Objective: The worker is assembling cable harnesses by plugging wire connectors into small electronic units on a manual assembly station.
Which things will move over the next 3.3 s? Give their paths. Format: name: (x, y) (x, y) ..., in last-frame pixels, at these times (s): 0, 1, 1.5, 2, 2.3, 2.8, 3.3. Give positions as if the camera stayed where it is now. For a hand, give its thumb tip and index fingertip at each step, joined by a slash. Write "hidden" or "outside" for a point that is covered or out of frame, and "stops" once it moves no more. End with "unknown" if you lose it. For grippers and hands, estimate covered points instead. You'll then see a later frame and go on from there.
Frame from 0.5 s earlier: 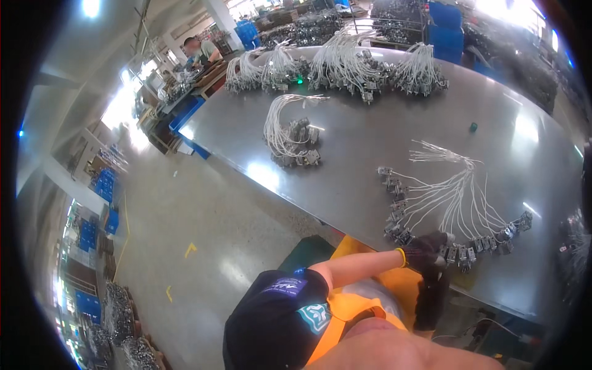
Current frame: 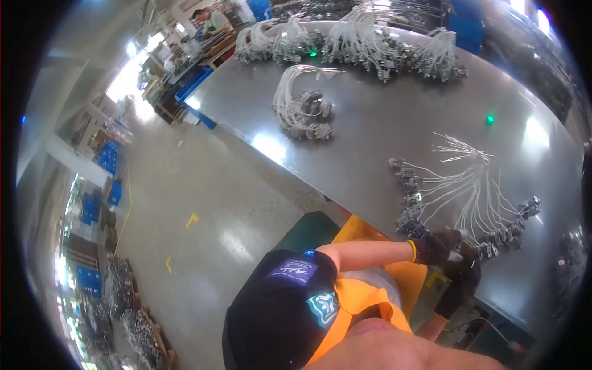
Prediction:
left hand: (456, 257)/(462, 235) (452, 258)/(462, 238) (455, 255)/(460, 243) (434, 262)/(455, 230) (396, 253)/(423, 229) (405, 238)/(420, 219) (430, 258)/(443, 236)
right hand: (467, 265)/(467, 258) (444, 273)/(448, 265) (439, 270)/(444, 263) (438, 275)/(440, 265) (426, 258)/(431, 249) (444, 255)/(446, 246) (469, 263)/(474, 256)

